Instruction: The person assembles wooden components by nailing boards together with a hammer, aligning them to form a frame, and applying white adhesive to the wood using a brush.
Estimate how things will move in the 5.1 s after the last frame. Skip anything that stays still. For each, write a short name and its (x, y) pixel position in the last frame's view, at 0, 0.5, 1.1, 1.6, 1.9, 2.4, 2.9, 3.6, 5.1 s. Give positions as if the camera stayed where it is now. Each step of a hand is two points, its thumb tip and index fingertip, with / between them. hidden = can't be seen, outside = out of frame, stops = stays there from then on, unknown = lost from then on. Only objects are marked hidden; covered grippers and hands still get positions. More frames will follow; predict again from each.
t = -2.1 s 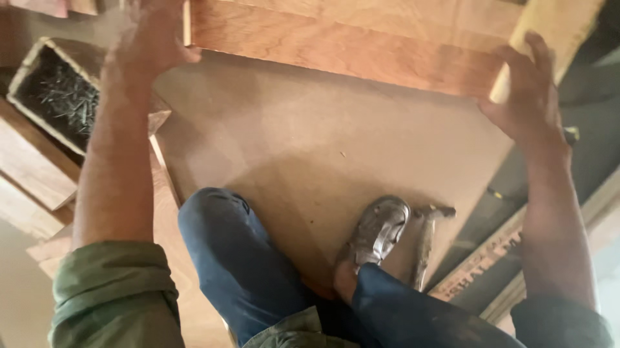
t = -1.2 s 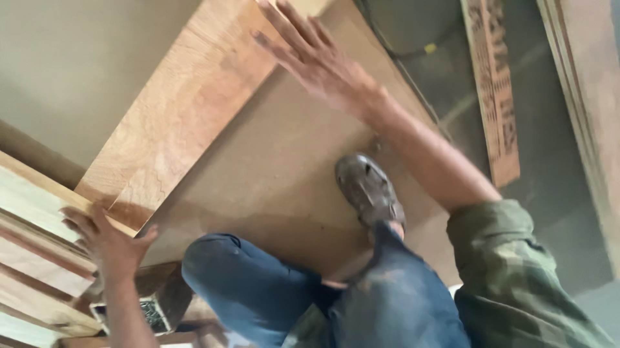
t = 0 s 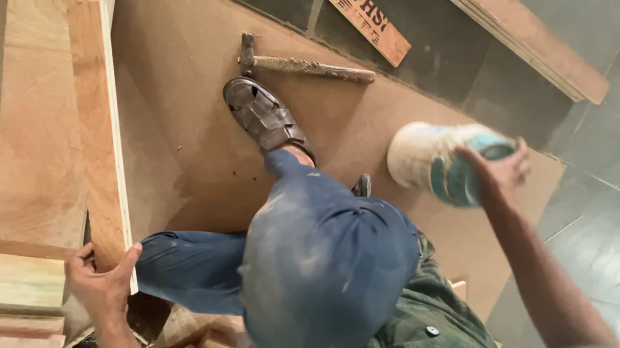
narrow reddish plywood strip: (99, 135) (132, 154) stops
white glue jar with teal handle: (446, 161) (413, 143) (413, 143) (443, 133) (502, 90) (342, 10) (341, 21) (358, 36) (345, 34)
teal jar lid: (490, 162) (504, 134) (440, 192) stops
flat wooden glue spreader: hidden (459, 131) (459, 131) (459, 131) (459, 131) (459, 131) (388, 33) (384, 88) (373, 26)
left hand: (139, 246)/(101, 248) (220, 182)/(179, 144) (334, 131)/(339, 87) (341, 57)/(349, 30) (350, 84)/(345, 34) (367, 80)/outside (362, 86)/(339, 7) (371, 105)/(363, 30) (363, 67)/(319, 12)
right hand: (459, 154)/(525, 143) (507, 118)/(508, 114) (466, 165)/(482, 152) (490, 181)/(494, 159) (567, 152)/(579, 121) (383, 37)/outside (383, 61)/(381, 50) (385, 90)/(390, 82) (395, 30)/(399, 22)

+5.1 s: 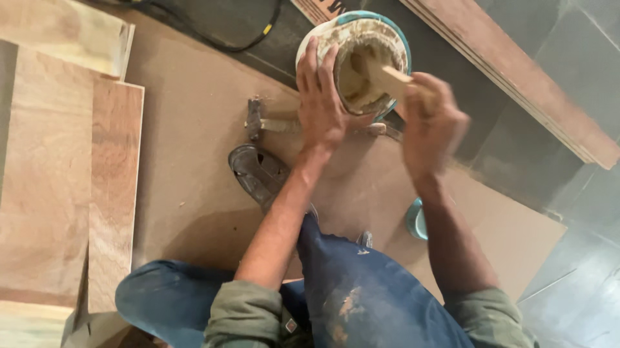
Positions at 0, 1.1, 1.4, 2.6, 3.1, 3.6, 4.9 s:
narrow reddish plywood strip: (113, 196) (113, 196) (113, 196) (135, 232) (113, 266) (123, 252) (106, 247)
white glue jar with teal handle: (354, 68) (348, 56) (346, 49) stops
flat wooden glue spreader: (389, 79) (418, 94) (420, 86) (224, 195) (199, 312) (128, 256) (147, 267)
left hand: (368, 103)/(331, 48) (399, 93)/(320, 70) (370, 124)/(304, 81) (150, 336)/(178, 308) (134, 337)/(165, 295) (138, 326)/(170, 287) (131, 325)/(162, 286)
right hand: (411, 86)/(415, 76) (450, 131)/(445, 115) (433, 122)/(425, 116) (269, 201)/(256, 188) (242, 272)/(204, 279) (188, 205)/(150, 196) (212, 220)/(173, 227)

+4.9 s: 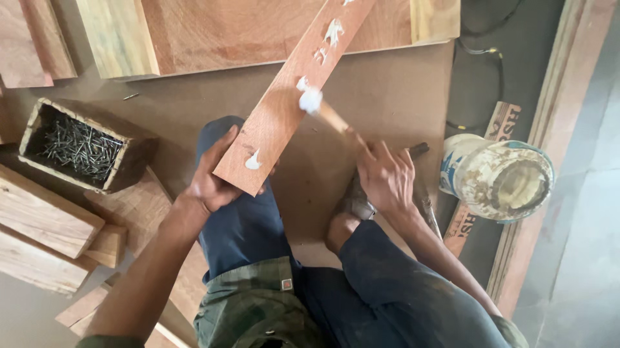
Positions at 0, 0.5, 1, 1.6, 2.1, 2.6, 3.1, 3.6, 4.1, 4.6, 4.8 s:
narrow reddish plywood strip: (302, 77) (290, 86) (292, 81) (309, 66) (308, 63) (300, 59) (295, 67) (288, 70) (281, 77) (281, 78) (276, 86)
flat wooden glue spreader: (339, 124) (307, 181) (345, 131) (381, 118) outside (378, 1) (358, 22) (309, 106) (293, 119) (288, 186) (332, 90)
left hand: (231, 127)/(269, 137) (228, 139)/(266, 143) (226, 142)/(264, 146) (235, 133)/(272, 142) (231, 130)/(267, 138) (223, 120)/(262, 125) (221, 127)/(258, 131) (226, 134)/(260, 137) (226, 140)/(256, 135) (226, 138)/(259, 136) (220, 142)/(255, 141)
right hand: (364, 152)/(355, 126) (330, 211)/(312, 183) (357, 134)/(346, 138) (385, 129)/(383, 117) (407, 3)/outside (391, 22)/outside (371, 40)/(357, 13) (324, 126)/(309, 110) (313, 135)/(300, 116) (302, 197)/(296, 188) (338, 114)/(337, 91)

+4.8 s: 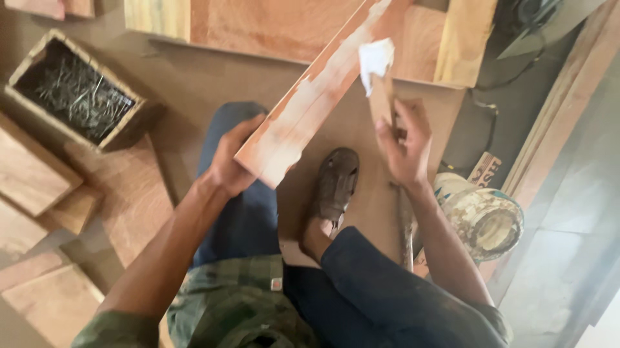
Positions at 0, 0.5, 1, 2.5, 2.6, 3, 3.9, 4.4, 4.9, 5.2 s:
narrow reddish plywood strip: (327, 77) (320, 84) (318, 89) (331, 51) (334, 51) (336, 51) (334, 55) (329, 58) stops
flat wooden glue spreader: (384, 99) (394, 13) (366, 127) outside outside outside (393, 57) (392, 17) (357, 60) (306, 138)
left hand: (258, 117)/(292, 126) (245, 120)/(290, 132) (250, 126)/(285, 135) (252, 104)/(289, 121) (253, 99)/(290, 118) (260, 104)/(292, 117) (240, 84)/(284, 117) (230, 81)/(287, 113) (224, 85)/(287, 116) (205, 80)/(284, 112)
right hand: (382, 123)/(389, 101) (405, 45)/(405, 13) (371, 142)/(373, 120) (436, 16)/outside (432, 7)/outside (431, 2)/outside (398, 75)/(394, 49) (390, 52)/(388, 16) (364, 96)/(357, 65) (325, 148)/(308, 123)

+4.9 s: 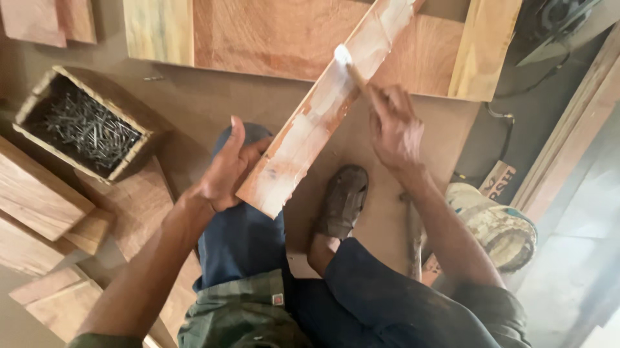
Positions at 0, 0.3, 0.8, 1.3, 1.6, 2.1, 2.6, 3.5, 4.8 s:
narrow reddish plywood strip: (333, 94) (335, 93) (328, 102) (328, 110) (326, 105) (325, 104) (328, 103) (355, 104) (366, 122)
flat wooden glue spreader: (365, 89) (314, 169) (323, 162) (369, 124) (358, 165) (310, 200) (313, 215) (498, 262) (504, 256)
left hand: (233, 121)/(295, 145) (214, 117)/(292, 142) (208, 121)/(293, 143) (209, 120)/(295, 142) (208, 117)/(294, 141) (206, 118)/(293, 137) (205, 117)/(294, 135) (280, 141)/(313, 141) (296, 174)/(334, 182)
right hand: (372, 123)/(365, 95) (332, 179)/(316, 155) (328, 188)/(315, 173) (373, 153)/(368, 129) (369, 176)/(362, 162) (327, 210)/(319, 200) (318, 225)/(314, 216) (488, 262)/(495, 243) (429, 91)/(441, 58)

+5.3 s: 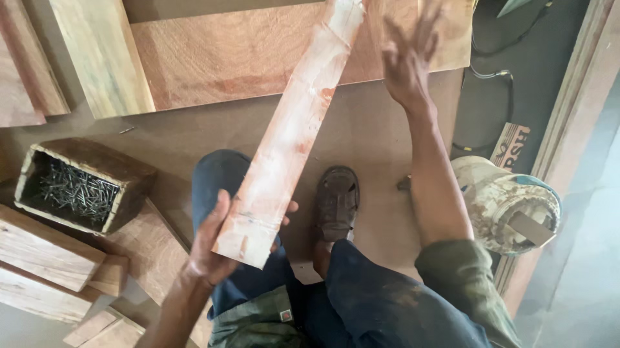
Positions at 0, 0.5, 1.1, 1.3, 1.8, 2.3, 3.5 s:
narrow reddish plywood strip: (297, 121) (273, 96) (284, 79) (289, 79) (295, 75) (282, 76) (293, 127)
left hand: (226, 195)/(277, 192) (150, 206)/(167, 152) (191, 117)/(184, 62) (191, 118)/(184, 67) (191, 112)/(185, 64) (170, 115)/(161, 69) (228, 249)/(214, 219)
right hand: (388, 49)/(387, 20) (398, 88)/(395, 20) (372, 89)/(369, 43) (378, 87)/(371, 47) (395, 87)/(391, 38) (394, 86)/(393, 41) (372, 173)/(386, 158)

